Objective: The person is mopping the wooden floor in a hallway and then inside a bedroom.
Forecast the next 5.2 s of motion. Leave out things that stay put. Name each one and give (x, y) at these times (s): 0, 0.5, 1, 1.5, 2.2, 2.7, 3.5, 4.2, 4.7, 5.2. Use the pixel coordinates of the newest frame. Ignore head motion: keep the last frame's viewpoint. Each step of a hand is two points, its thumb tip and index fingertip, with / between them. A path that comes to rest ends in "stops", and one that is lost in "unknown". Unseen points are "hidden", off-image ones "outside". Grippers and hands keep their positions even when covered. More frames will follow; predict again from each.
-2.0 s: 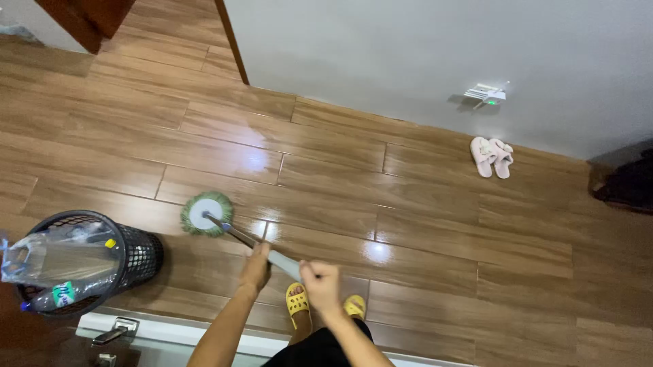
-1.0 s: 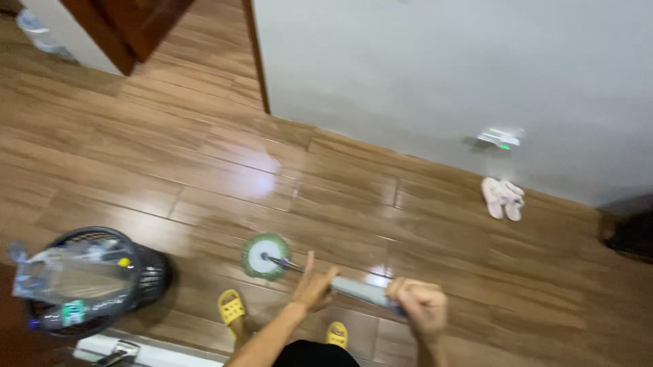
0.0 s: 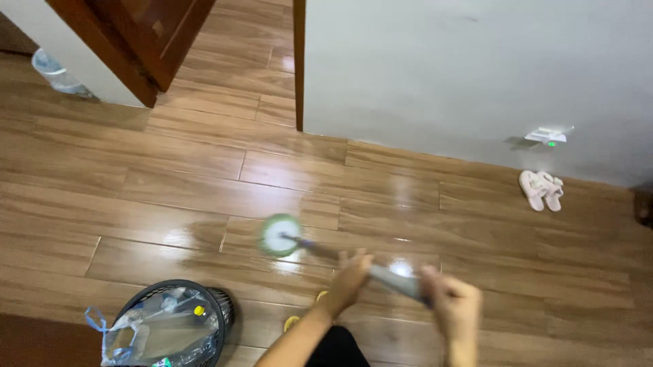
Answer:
spin mop with green round head and grey handle: (324, 252) (358, 233) (220, 196) (296, 180) (277, 142) (226, 114) (288, 112) (134, 77) (206, 57) (116, 46)
left hand: (370, 274)/(373, 258) (389, 254)/(393, 252) (247, 225)/(238, 207) (337, 218)/(341, 208) (303, 175)/(308, 173) (250, 148)/(254, 145) (314, 147)/(327, 136) (169, 106)/(173, 108) (234, 108)/(239, 100) (161, 92)/(166, 81)
right hand: (430, 272)/(424, 287) (468, 248)/(457, 258) (261, 221)/(266, 234) (373, 198)/(364, 210) (353, 153)/(346, 163) (275, 125)/(271, 129) (384, 104)/(375, 120) (181, 97)/(176, 101) (198, 40)/(186, 48) (148, 22)/(146, 34)

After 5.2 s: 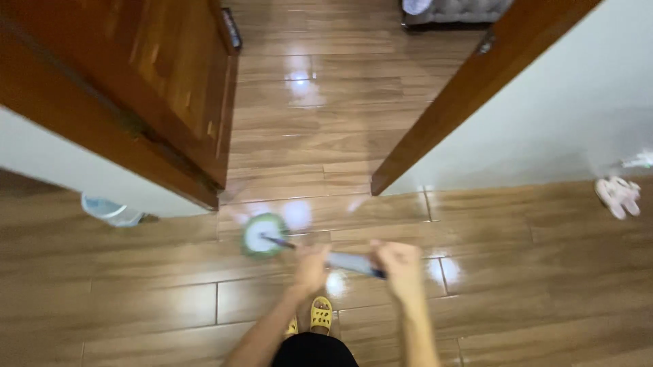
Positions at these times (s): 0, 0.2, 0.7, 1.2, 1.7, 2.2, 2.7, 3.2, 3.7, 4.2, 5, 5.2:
spin mop with green round head and grey handle: (296, 248) (237, 256) (294, 290) (309, 339) (169, 357) outside outside outside outside outside outside outside
left hand: (333, 268)/(332, 251) (270, 271)/(266, 262) (330, 320)/(341, 299) (334, 363)/(347, 348) (208, 362)/(213, 347) outside outside outside outside outside outside outside
right hand: (379, 246)/(376, 257) (294, 252)/(297, 273) (397, 335)/(386, 341) outside outside outside outside outside outside outside outside outside

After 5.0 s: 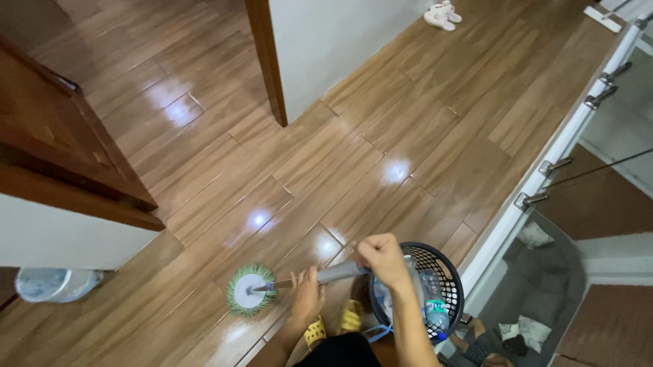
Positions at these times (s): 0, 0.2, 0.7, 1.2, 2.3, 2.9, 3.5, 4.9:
spin mop with green round head and grey handle: (286, 284) (279, 285) (269, 285) (314, 265) outside (333, 279) outside (275, 312)
left hand: (322, 286)/(318, 268) (316, 285)/(311, 268) (315, 283)/(310, 267) (352, 263)/(350, 248) outside (387, 257)/(378, 250) outside/(315, 352) (321, 299)/(321, 294)
right hand: (356, 244)/(361, 263) (347, 247)/(353, 266) (340, 241)/(349, 262) (404, 234)/(402, 249) outside (413, 226)/(422, 248) outside (355, 273)/(357, 280)

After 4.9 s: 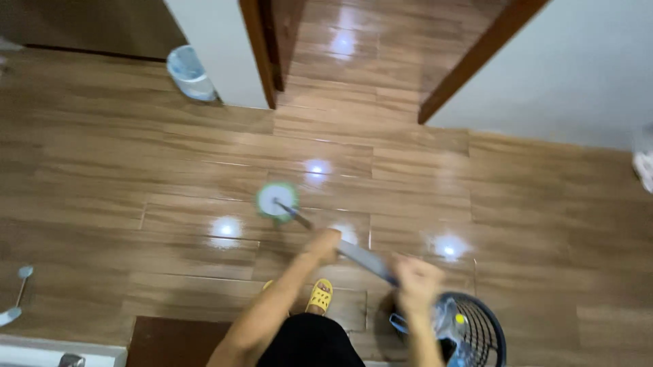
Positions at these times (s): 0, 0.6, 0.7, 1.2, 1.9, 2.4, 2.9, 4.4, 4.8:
spin mop with green round head and grey handle: (308, 224) (269, 219) (278, 224) (141, 234) (84, 233) (46, 254) outside outside outside
left hand: (336, 253)/(339, 251) (317, 238)/(318, 230) (333, 247)/(332, 237) (210, 251)/(207, 230) (158, 242)/(158, 225) (133, 265)/(132, 251) (72, 278)/(67, 263) (21, 326)/(25, 313) (34, 307)/(34, 294)
right hand: (399, 258)/(393, 264) (356, 240)/(356, 246) (388, 236)/(379, 257) (194, 231)/(199, 243) (156, 218)/(165, 232) (92, 252)/(98, 262) (23, 275)/(32, 283) outside outside

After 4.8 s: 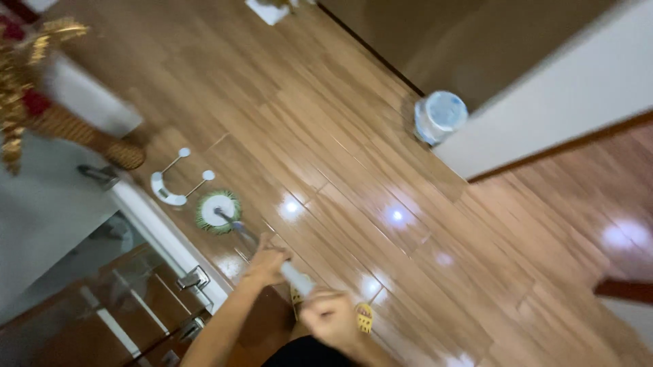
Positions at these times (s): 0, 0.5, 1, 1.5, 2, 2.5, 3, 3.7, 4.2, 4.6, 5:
spin mop with green round head and grey handle: (250, 239) (412, 243) (317, 173) (368, 210) (446, 222) (370, 92) (435, 105) (377, 30) (360, 19) (426, 28) outside
left hand: (287, 277)/(289, 264) (423, 295)/(435, 283) (321, 208)/(325, 202) (391, 258)/(385, 261) (453, 270)/(454, 270) (365, 143)/(372, 138) (449, 153)/(441, 155) (372, 86)/(385, 79) (370, 61)/(365, 71) (428, 83)/(426, 81) (367, 41)/(375, 34)
right hand: (307, 309)/(320, 319) (518, 349)/(496, 357) (344, 224)/(341, 236) (440, 299)/(431, 303) (560, 328)/(532, 332) (405, 136)/(397, 142) (502, 160)/(489, 165) (417, 54)/(406, 64) (392, 52)/(386, 56) (474, 36)/(455, 41) (396, 10)/(391, 15)

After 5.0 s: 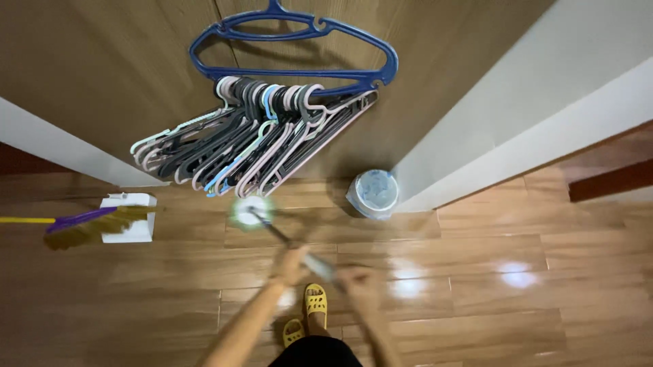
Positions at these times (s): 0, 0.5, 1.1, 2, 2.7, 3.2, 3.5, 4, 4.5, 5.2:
spin mop with green round head and grey handle: (282, 236) (307, 227) (280, 237) (140, 337) (275, 358) outside outside outside outside outside
left hand: (309, 270)/(310, 257) (341, 237)/(343, 245) (313, 245)/(314, 249) (204, 341)/(206, 328) outside outside outside outside outside outside
right hand: (338, 272)/(335, 277) (381, 263)/(372, 267) (349, 274)/(340, 281) (206, 343)/(211, 366) outside outside outside outside outside outside

